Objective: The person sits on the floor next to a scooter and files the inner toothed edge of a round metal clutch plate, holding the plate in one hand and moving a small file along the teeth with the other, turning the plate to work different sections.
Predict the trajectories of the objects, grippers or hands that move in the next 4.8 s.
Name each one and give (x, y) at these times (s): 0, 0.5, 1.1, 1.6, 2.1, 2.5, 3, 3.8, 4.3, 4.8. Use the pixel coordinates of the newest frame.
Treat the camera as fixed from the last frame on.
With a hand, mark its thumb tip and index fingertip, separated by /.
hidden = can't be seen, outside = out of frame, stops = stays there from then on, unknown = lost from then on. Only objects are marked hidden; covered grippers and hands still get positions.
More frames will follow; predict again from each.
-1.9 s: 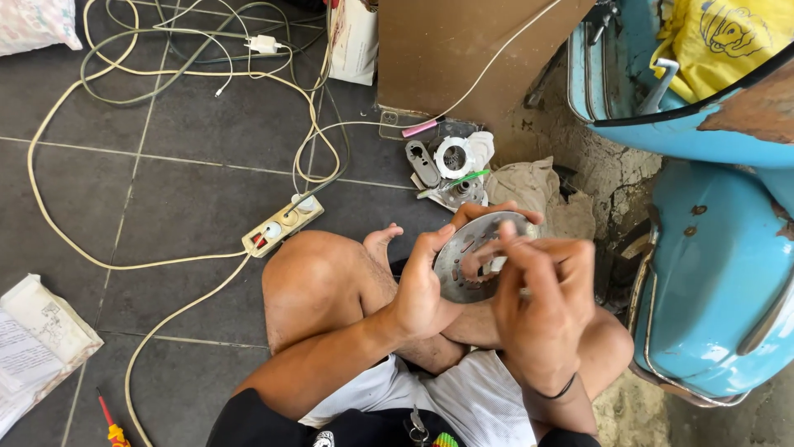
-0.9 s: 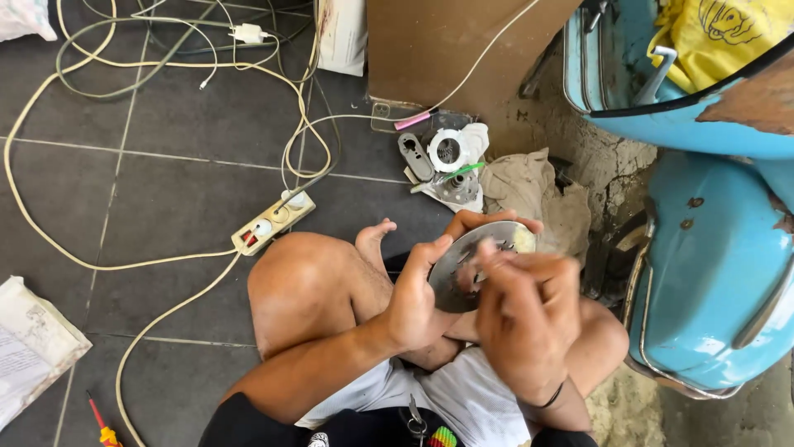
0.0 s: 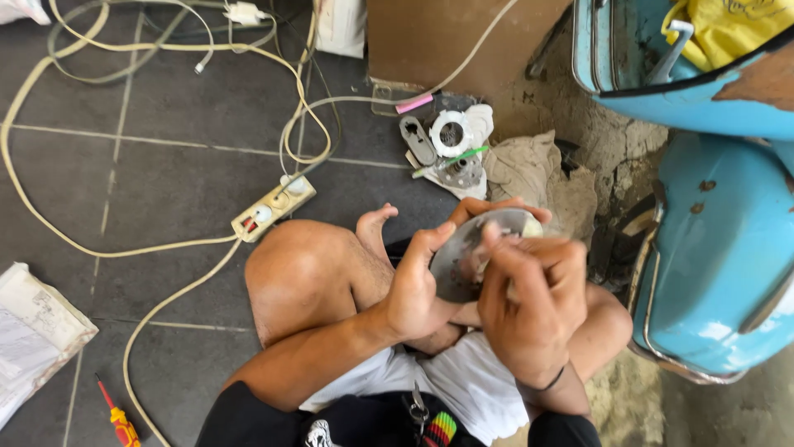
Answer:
round metal clutch plate: (484, 255) (481, 255) (484, 257) (480, 258) (480, 259) (479, 256) (484, 255) (488, 261) (489, 262) (499, 243)
small thin metal file: (471, 247) (495, 229) (466, 247) (463, 251) (460, 254) (458, 257) hidden hidden hidden (522, 274)
left hand: (445, 232)/(511, 210) (447, 233)/(507, 206) (449, 232)/(509, 213) (446, 236)/(506, 212) (443, 239)/(506, 213) (441, 237)/(501, 212) (449, 237)/(506, 208) (451, 243)/(506, 212) (447, 243)/(501, 208) (456, 227)/(517, 193)
right hand: (494, 241)/(489, 240) (497, 235)/(494, 234) (465, 251)/(467, 253) (466, 254)/(469, 252) (472, 246)/(478, 252) (461, 266)/(463, 257) (468, 261)/(469, 256) (499, 244)/(499, 246) (515, 239)/(511, 234) (512, 238)/(506, 230)

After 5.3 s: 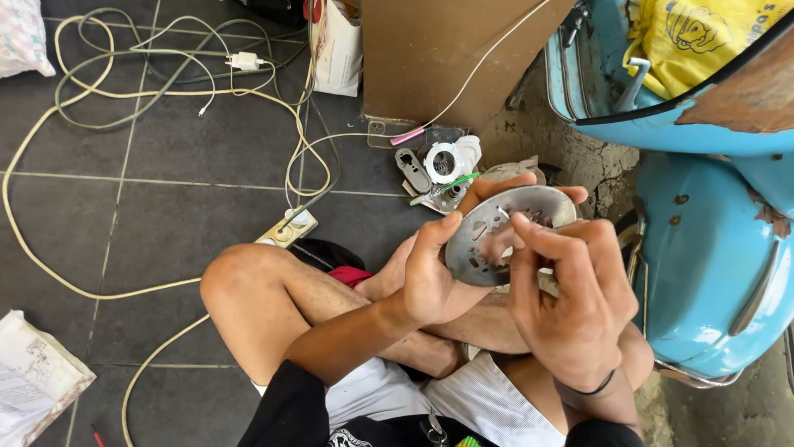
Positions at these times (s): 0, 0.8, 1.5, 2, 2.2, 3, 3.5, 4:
round metal clutch plate: (507, 236) (492, 246) (491, 246) (493, 248) (493, 253) stops
small thin metal file: (524, 242) hidden hidden (513, 278) (524, 262) hidden hidden hidden
left hand: (457, 217)/(529, 180) (449, 229)/(507, 195) (450, 229)/(506, 198) (452, 227)/(510, 199) (454, 232)/(511, 201) (455, 235)/(510, 203) (458, 240)/(509, 208) (459, 242)/(510, 207)
right hand: (526, 235)/(524, 218) (487, 253)/(478, 244) (489, 249)/(484, 241) (502, 245)/(499, 232) (516, 241)/(513, 230) (489, 257)/(488, 247) (484, 256)/(489, 254) (485, 260)/(482, 249)

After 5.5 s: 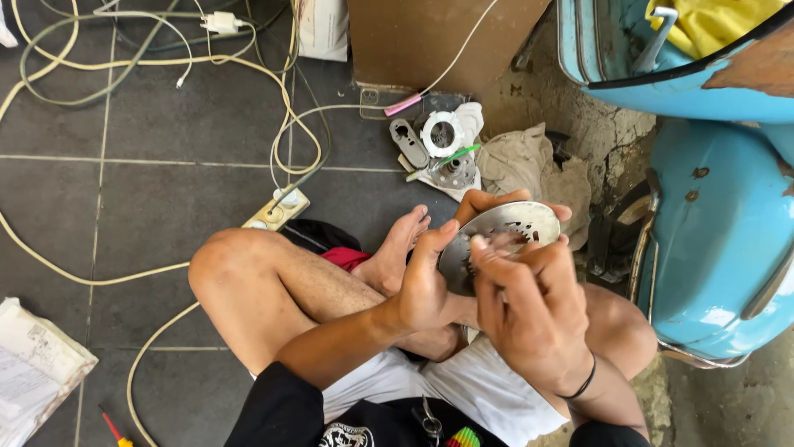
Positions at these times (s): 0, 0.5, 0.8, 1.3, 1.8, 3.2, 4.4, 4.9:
left hand: (455, 229)/(519, 195) (456, 230)/(516, 195) (458, 233)/(516, 199) (461, 227)/(521, 197) (448, 222)/(510, 188) (444, 221)/(502, 187) (464, 227)/(531, 196) (471, 232)/(544, 200)
right hand: (484, 252)/(481, 245) (481, 255)/(476, 247) (490, 248)/(487, 231) (491, 242)/(489, 225) (491, 241)/(489, 230) (469, 250)/(467, 241) (491, 250)/(489, 240) (482, 278)/(481, 258)

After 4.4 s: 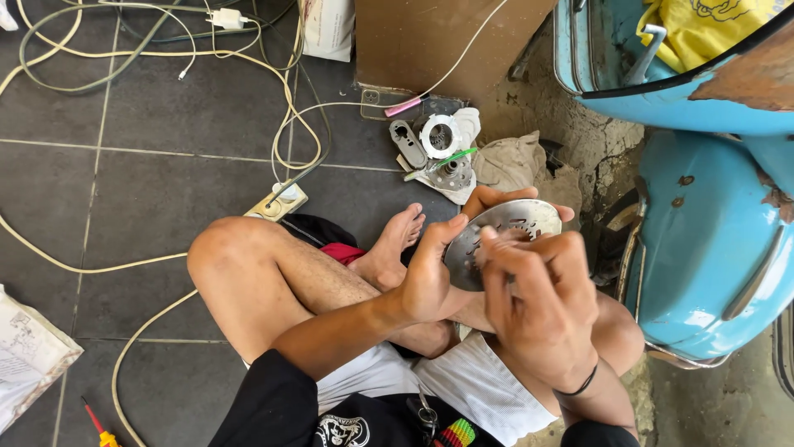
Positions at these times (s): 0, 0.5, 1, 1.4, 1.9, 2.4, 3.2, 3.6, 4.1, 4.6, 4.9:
round metal clutch plate: (501, 242) (509, 247) (499, 260) (500, 261) (483, 237) (489, 219) (481, 216) (461, 224) stops
small thin metal file: hidden (476, 247) (488, 242) hidden hidden hidden hidden hidden (488, 229) (501, 224) (460, 235)
left hand: (464, 224)/(528, 195) (472, 227)/(541, 198) (456, 241)/(524, 199) (455, 232)/(526, 207) (435, 213)/(496, 185) (441, 192)/(500, 167) (435, 194)/(505, 160) (413, 203)/(476, 164) (407, 202)/(470, 172) (412, 203)/(478, 170) (416, 198)/(482, 173)
right hand: (490, 246)/(489, 236) (481, 273)/(480, 252) (524, 255)/(497, 239) (504, 278)/(487, 262) (483, 241)/(478, 230) (491, 211)/(484, 210) (490, 229)/(475, 216) (486, 209)/(478, 186) (473, 219)/(469, 203) (479, 200)/(482, 185) (445, 230)/(435, 210)

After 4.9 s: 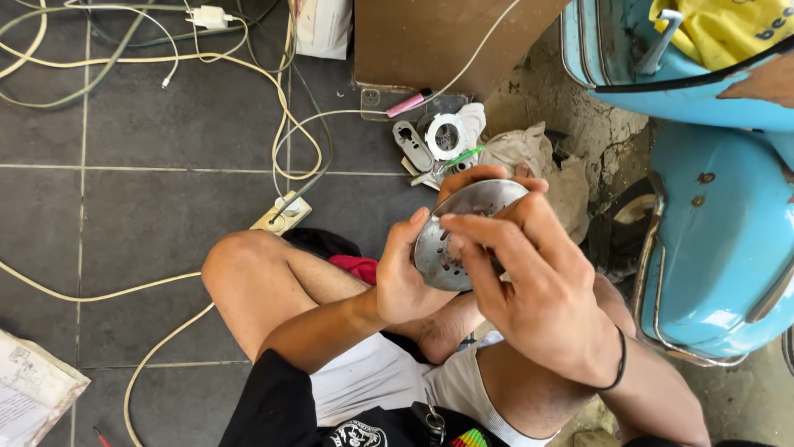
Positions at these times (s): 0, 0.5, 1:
small thin metal file: (478, 248) (480, 248) (523, 232)
left hand: (427, 207)/(497, 179) (428, 207)/(493, 176) (417, 194)/(496, 156)
right hand: (461, 242)/(451, 223) (460, 239)/(451, 218) (492, 220)/(497, 179)

